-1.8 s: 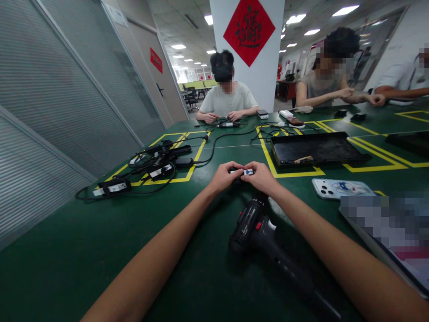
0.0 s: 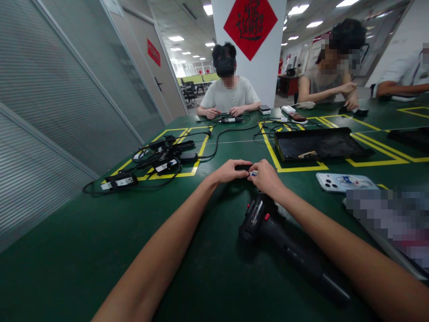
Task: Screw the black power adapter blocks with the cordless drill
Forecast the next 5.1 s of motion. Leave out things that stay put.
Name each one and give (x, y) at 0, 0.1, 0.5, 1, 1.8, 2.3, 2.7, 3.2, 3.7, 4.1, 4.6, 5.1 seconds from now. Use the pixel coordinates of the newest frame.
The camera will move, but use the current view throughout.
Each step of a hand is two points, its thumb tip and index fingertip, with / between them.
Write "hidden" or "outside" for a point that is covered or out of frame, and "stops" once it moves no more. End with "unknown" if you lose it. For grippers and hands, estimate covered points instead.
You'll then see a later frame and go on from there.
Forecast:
black and red cordless drill: (271, 230) (271, 230) (263, 224) (282, 201) (320, 191) (329, 203) (326, 202) (323, 200) (318, 198) (302, 196) (305, 196) (301, 203)
left hand: (249, 175)/(254, 165) (248, 175)/(254, 165) (249, 176)/(249, 160) (251, 179)/(246, 161) (251, 176)/(249, 166) (250, 175)/(248, 166) stops
right hand: (250, 173)/(251, 169) (250, 173)/(251, 168) (263, 234)/(261, 194) (279, 212)/(282, 173) (300, 191)/(293, 193) (308, 204)/(307, 215) unknown

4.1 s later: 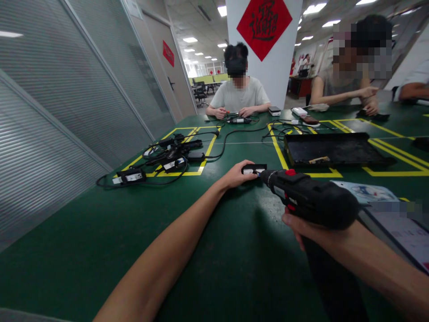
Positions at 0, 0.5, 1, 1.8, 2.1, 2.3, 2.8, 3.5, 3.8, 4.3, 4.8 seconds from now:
right hand: (287, 217)/(300, 236) (292, 215)/(301, 233) (289, 224)/(285, 220) (293, 221)/(293, 231) (295, 219)/(292, 225) (295, 219)/(293, 225) (294, 217)/(292, 222) stops

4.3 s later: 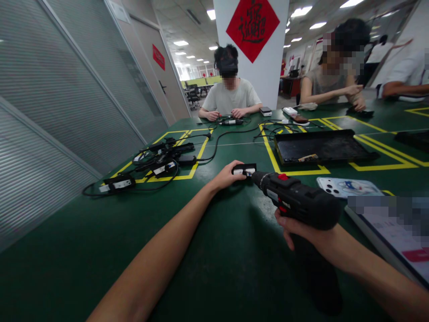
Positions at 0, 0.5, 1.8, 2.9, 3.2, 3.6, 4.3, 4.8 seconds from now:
right hand: (279, 216)/(277, 223) (279, 217)/(276, 220) (279, 216)/(278, 223) (280, 216)/(281, 228) (279, 217)/(284, 236) (278, 217)/(281, 234) (279, 216)/(280, 228) (279, 217)/(286, 237)

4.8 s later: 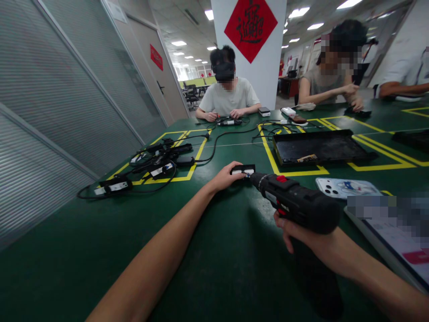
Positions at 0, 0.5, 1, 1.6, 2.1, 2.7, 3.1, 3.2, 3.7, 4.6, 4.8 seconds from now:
right hand: (279, 219)/(286, 240) (279, 218)/(280, 232) (278, 217)/(280, 231) (279, 218)/(286, 238) (277, 218)/(286, 239) (280, 217)/(278, 224) (280, 219)/(280, 231) (280, 219)/(282, 233) (279, 218)/(277, 220) (279, 216)/(275, 222) (279, 218)/(278, 227)

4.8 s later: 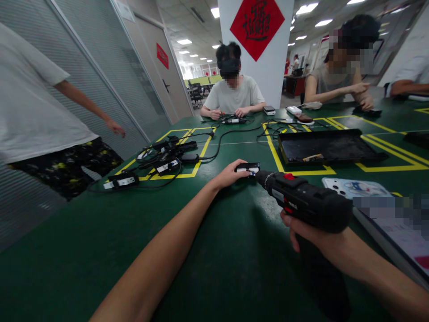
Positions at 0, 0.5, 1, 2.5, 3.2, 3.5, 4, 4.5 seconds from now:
right hand: (286, 217)/(284, 225) (286, 216)/(282, 219) (285, 217)/(291, 236) (285, 215)/(284, 222) (284, 217)/(282, 215) (284, 216)/(282, 219) (285, 215)/(283, 220) (285, 215)/(286, 227)

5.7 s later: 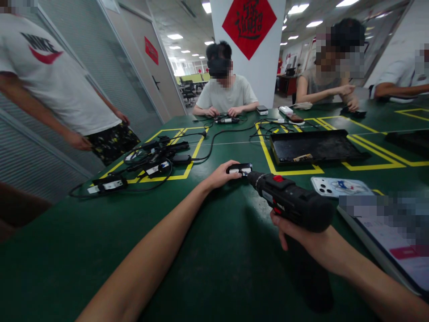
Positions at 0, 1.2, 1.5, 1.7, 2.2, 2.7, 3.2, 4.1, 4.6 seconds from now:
right hand: (274, 216)/(281, 236) (275, 216)/(273, 224) (273, 217)/(274, 228) (274, 216)/(277, 231) (274, 217)/(274, 227) (274, 217)/(280, 237) (275, 217)/(276, 230) stops

